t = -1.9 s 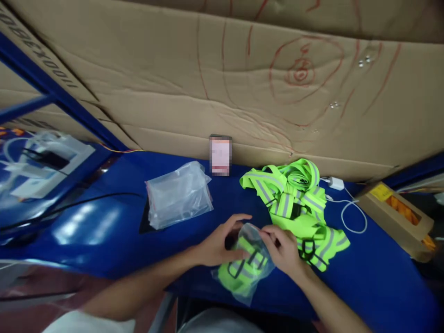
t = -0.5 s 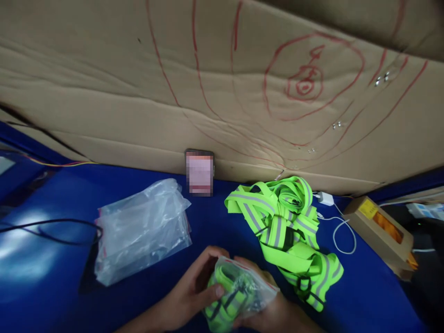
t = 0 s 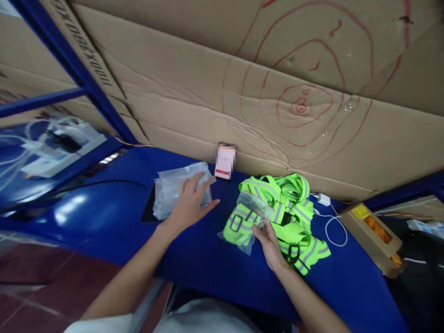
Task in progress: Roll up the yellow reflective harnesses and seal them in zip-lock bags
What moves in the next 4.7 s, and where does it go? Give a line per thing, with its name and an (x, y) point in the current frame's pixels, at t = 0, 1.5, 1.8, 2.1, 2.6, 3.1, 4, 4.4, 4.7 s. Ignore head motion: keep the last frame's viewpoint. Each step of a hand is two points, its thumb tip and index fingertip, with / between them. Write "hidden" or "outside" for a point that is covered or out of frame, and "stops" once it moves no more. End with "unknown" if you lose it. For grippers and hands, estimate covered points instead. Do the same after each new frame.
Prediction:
rolled yellow harness in zip-lock bag: (243, 225) hidden (331, 207) (324, 205) (328, 207) stops
clear zip-lock bag: (182, 188) (213, 184) (222, 193) (214, 216) (205, 209) stops
yellow reflective harness: (262, 191) (262, 191) (262, 191) (262, 191) (266, 190) (311, 176) (277, 196) (275, 201) (274, 202)
left hand: (216, 202)/(214, 181) (206, 186)/(198, 172) (214, 187)/(211, 177) (214, 211)/(200, 189) (213, 206)/(214, 189) (271, 199)/(277, 169) (235, 191)/(249, 193) (244, 194)/(255, 196) (235, 191)/(244, 188)

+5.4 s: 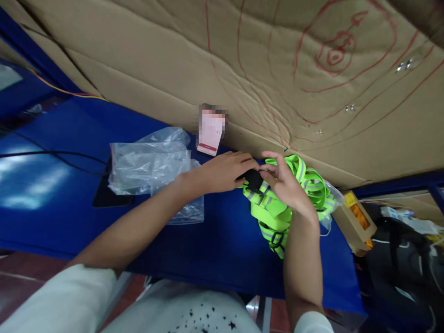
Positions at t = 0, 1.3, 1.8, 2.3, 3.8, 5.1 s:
yellow reflective harness: (274, 188) hidden hidden (246, 226) (245, 217) (250, 197)

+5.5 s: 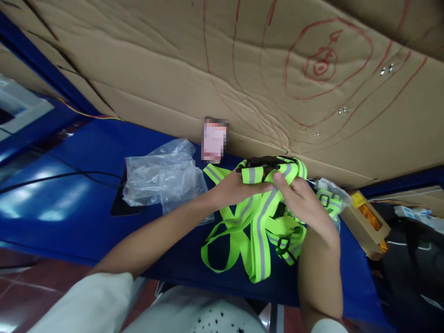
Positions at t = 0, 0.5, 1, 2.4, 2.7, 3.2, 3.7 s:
yellow reflective harness: (255, 203) (254, 207) (258, 201) (253, 204) (258, 205) (274, 201) (262, 190)
left hand: (276, 190)/(277, 176) (279, 212)/(280, 195) (277, 213)/(280, 209) (268, 225)/(267, 229) (271, 226)/(271, 223) (271, 232)/(271, 240) (265, 214)/(263, 213)

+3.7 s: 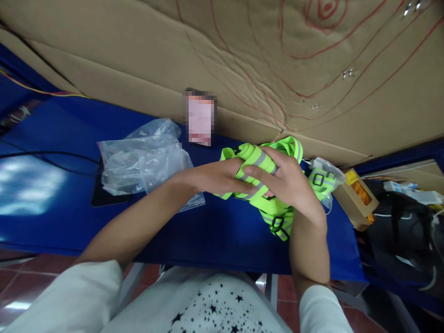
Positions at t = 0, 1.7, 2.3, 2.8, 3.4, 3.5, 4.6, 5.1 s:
yellow reflective harness: (255, 171) (269, 175) (255, 178) (256, 178) (266, 173) (267, 176) (318, 176) (307, 171)
left hand: (258, 196)/(256, 195) (269, 213)/(280, 212) (265, 204)/(274, 201) (268, 209)/(274, 204) (266, 200)/(266, 199) (264, 203)/(262, 202) (241, 188)/(252, 193) (257, 200)/(272, 185)
right hand: (245, 171)/(246, 157) (283, 148)/(280, 169) (260, 153)/(251, 142) (246, 177)/(252, 142) (276, 151)/(257, 145) (269, 158)/(260, 151) (342, 164)/(323, 153) (334, 156)/(324, 144)

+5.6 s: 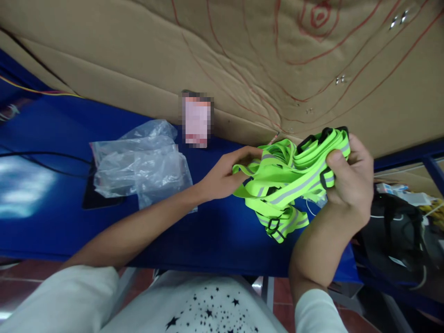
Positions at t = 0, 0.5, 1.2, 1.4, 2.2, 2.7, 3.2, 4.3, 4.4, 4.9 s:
yellow reflective harness: (302, 171) (271, 170) (258, 173) (250, 173) (261, 167) (252, 174) (251, 169) (257, 174) (253, 175) (272, 158)
left hand: (262, 173)/(269, 160) (261, 201)/(273, 154) (261, 201)/(264, 194) (261, 200)/(265, 192) (255, 202)/(249, 208) (254, 209)/(247, 217) (255, 193)/(250, 204) (252, 203)/(238, 219) (251, 201)/(238, 217) (254, 185)/(245, 184)
right hand: (326, 152)/(327, 139) (271, 163)/(281, 145) (261, 150)/(261, 145) (252, 167)/(246, 152) (268, 157)/(262, 158) (259, 160)/(252, 148) (267, 146)/(250, 143) (262, 162)/(259, 140) (259, 159)/(251, 141) (275, 149)/(284, 123)

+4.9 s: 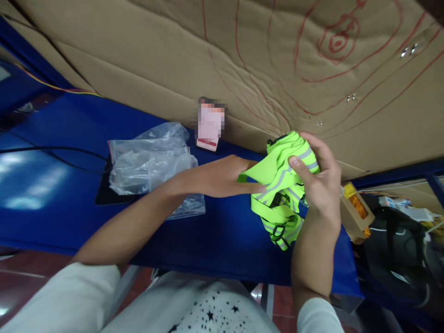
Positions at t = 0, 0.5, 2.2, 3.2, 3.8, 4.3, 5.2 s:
clear zip-lock bag: (176, 185) (176, 185) (176, 185) (176, 185) (176, 185) (179, 188) (216, 215)
yellow reflective harness: (286, 166) (284, 166) (262, 164) (265, 198) (242, 228) (256, 237) (252, 232)
left hand: (268, 191)/(257, 189) (262, 169)/(246, 177) unknown
right hand: (290, 159)/(299, 135) (286, 161)/(293, 137) (268, 152)/(261, 143) (265, 198)/(266, 190) (236, 234)/(240, 218) (252, 237)/(255, 231) (247, 231)/(249, 224)

